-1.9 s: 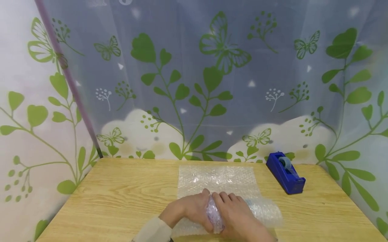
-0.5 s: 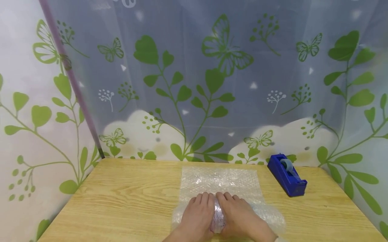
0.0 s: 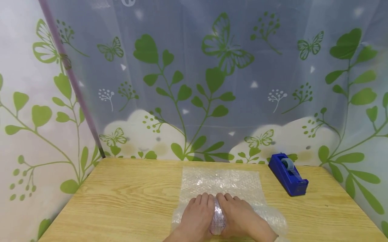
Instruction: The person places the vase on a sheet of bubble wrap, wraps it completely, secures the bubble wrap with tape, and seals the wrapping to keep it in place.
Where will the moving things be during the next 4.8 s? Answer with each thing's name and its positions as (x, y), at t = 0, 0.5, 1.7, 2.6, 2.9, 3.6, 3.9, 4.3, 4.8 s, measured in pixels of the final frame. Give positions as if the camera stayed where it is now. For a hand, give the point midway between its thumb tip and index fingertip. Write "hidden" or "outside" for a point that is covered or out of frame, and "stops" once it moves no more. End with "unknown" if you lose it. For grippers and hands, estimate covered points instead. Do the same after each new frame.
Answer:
left hand: (211, 209) (210, 209) (215, 216) (214, 214) stops

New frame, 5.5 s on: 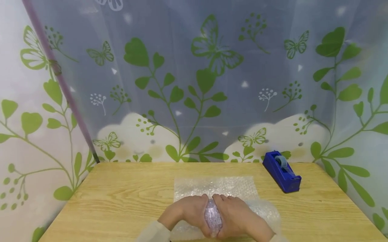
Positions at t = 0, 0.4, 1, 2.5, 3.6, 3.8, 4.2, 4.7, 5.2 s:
right hand: (212, 213) (212, 216) (214, 217) (214, 221) (211, 221) (211, 221) (209, 218) (208, 216) (209, 210)

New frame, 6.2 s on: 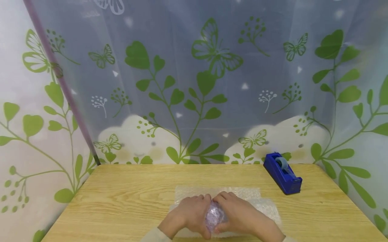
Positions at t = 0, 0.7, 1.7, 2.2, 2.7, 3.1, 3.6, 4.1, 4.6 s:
left hand: (209, 216) (209, 214) (210, 212) (210, 211) (207, 206) (207, 207) (207, 209) (207, 211) (207, 212)

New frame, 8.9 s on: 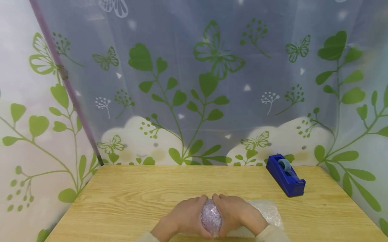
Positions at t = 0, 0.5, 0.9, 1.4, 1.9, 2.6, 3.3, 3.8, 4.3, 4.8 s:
clear bubble wrap sheet: (226, 218) (225, 220) (225, 218) (224, 217) (225, 216) (227, 212) (226, 211) (226, 212) (225, 217) (225, 218)
right hand: (216, 216) (215, 216) (215, 215) (215, 214) (213, 216) (214, 208) (216, 205) (215, 206) (217, 215) (217, 216)

